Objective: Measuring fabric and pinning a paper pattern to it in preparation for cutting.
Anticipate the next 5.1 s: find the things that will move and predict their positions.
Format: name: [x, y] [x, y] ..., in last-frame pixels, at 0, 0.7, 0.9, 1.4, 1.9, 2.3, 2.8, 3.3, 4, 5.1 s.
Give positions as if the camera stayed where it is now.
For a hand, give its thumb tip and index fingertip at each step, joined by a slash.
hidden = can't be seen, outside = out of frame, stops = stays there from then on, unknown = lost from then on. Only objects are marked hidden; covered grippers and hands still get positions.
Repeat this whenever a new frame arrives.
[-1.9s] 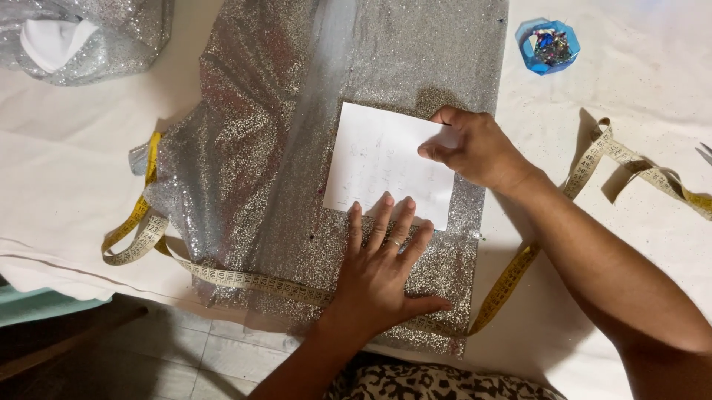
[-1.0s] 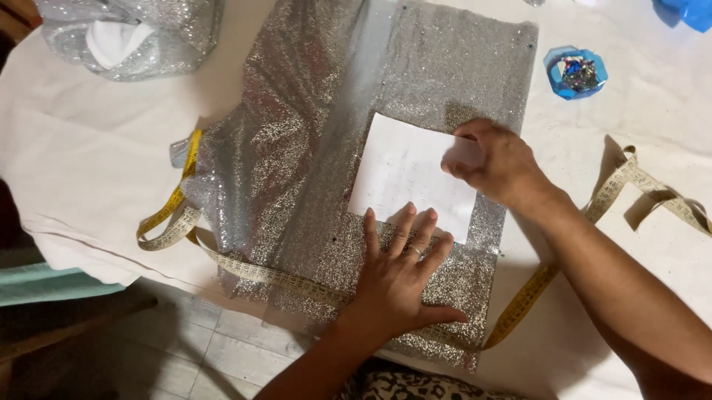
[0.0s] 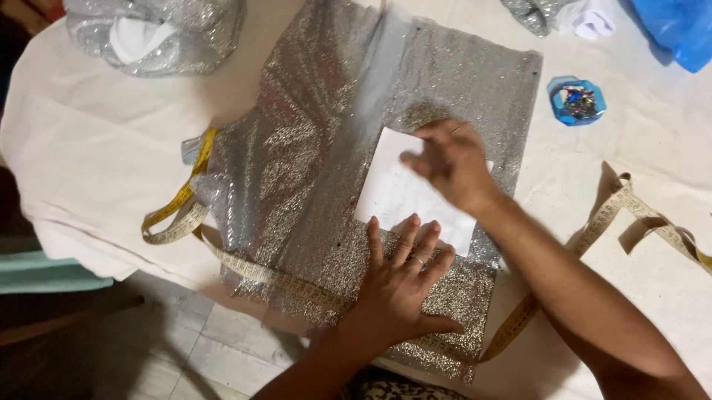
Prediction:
left hand: [462, 328]/[452, 249] [466, 328]/[452, 245] [465, 326]/[446, 239] [463, 326]/[443, 240] [465, 329]/[449, 244] [447, 320]/[391, 240] [469, 320]/[443, 239] [473, 321]/[451, 240] stops
right hand: [406, 167]/[410, 142] [429, 146]/[427, 144] [429, 144]/[427, 144] [423, 145]/[422, 143] [422, 146]/[420, 143] [422, 147]/[419, 143] [423, 146]/[420, 142] [422, 145]/[420, 143] [420, 147]/[419, 143] [411, 233]/[407, 228]

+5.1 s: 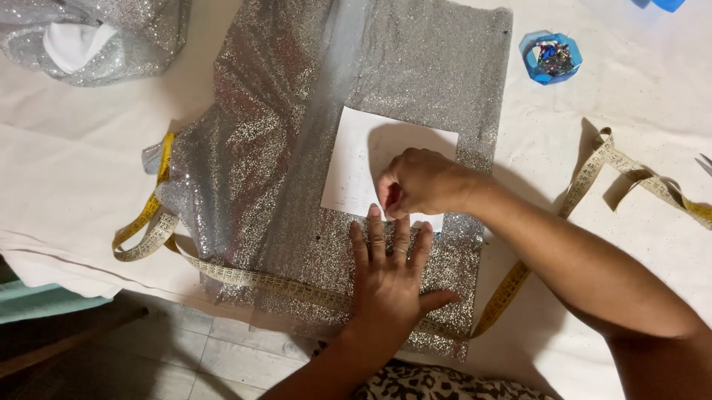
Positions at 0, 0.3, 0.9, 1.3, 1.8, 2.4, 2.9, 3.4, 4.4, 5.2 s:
left hand: [461, 299]/[429, 225] [462, 299]/[429, 225] [461, 298]/[429, 223] [460, 297]/[429, 223] [459, 297]/[429, 223] [460, 297]/[428, 223] [442, 287]/[417, 216] [435, 287]/[414, 219] [380, 205]/[409, 215] [349, 207]/[403, 215]
right hand: [388, 219]/[384, 214] [387, 216]/[383, 212] [437, 207]/[428, 200] [437, 223]/[437, 213] [438, 228]/[436, 213] [436, 227]/[435, 214] [438, 229]/[434, 213] [439, 225]/[436, 214] [546, 65]/[591, 51] [575, 63]/[588, 76]

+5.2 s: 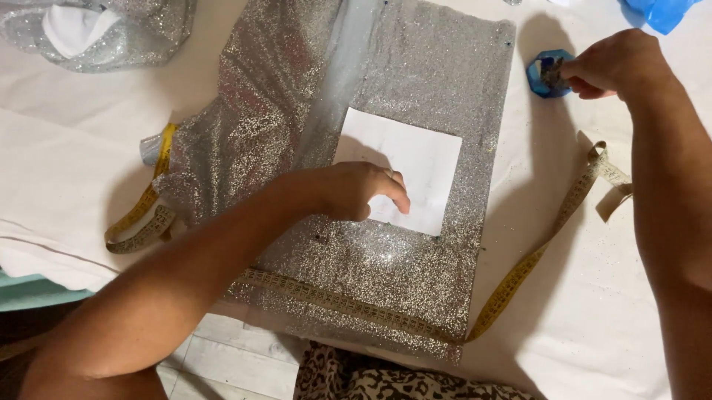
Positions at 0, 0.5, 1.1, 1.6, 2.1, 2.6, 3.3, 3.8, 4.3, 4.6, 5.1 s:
dark-headed sewing pin: hidden [548, 71] [399, 208] [394, 212] [396, 215] [380, 209] [360, 214] stops
left hand: [349, 205]/[402, 215] [346, 205]/[401, 214] [352, 203]/[399, 188] [345, 201]/[381, 206] [326, 196]/[366, 198] [326, 198]/[370, 198] [329, 196]/[371, 193] [331, 196]/[372, 191] [328, 198]/[364, 195] [332, 200]/[346, 210] [327, 200]/[341, 210]
right hand: [573, 75]/[585, 89] [572, 99]/[551, 79] [410, 216]/[400, 209] [408, 221]/[401, 214] [410, 225]/[404, 217] [389, 218]/[384, 211] [365, 220]/[364, 210] [363, 220]/[365, 210] [367, 224]/[361, 218] [368, 227]/[362, 221] [369, 225]/[364, 216]

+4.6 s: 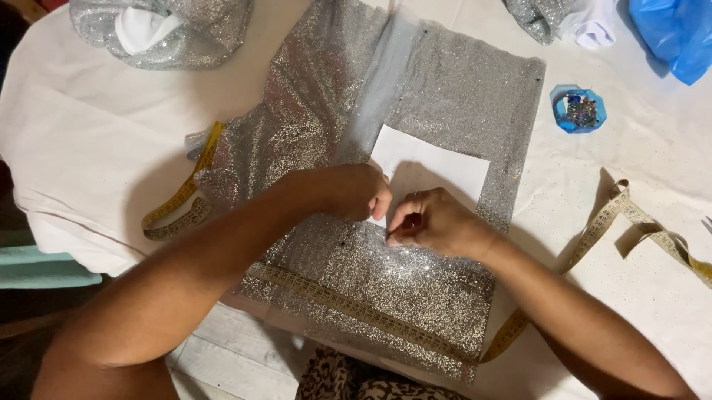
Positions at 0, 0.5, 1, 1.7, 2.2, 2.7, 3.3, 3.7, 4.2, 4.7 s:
dark-headed sewing pin: [388, 234] [387, 231] [383, 230] [381, 231] [382, 231] [379, 230] [380, 231] [378, 230] stops
right hand: [396, 240]/[389, 234] [396, 238]/[391, 230] [393, 233]/[388, 231] [390, 234]/[384, 229] [389, 234]/[384, 230] [386, 236]/[381, 230] stops

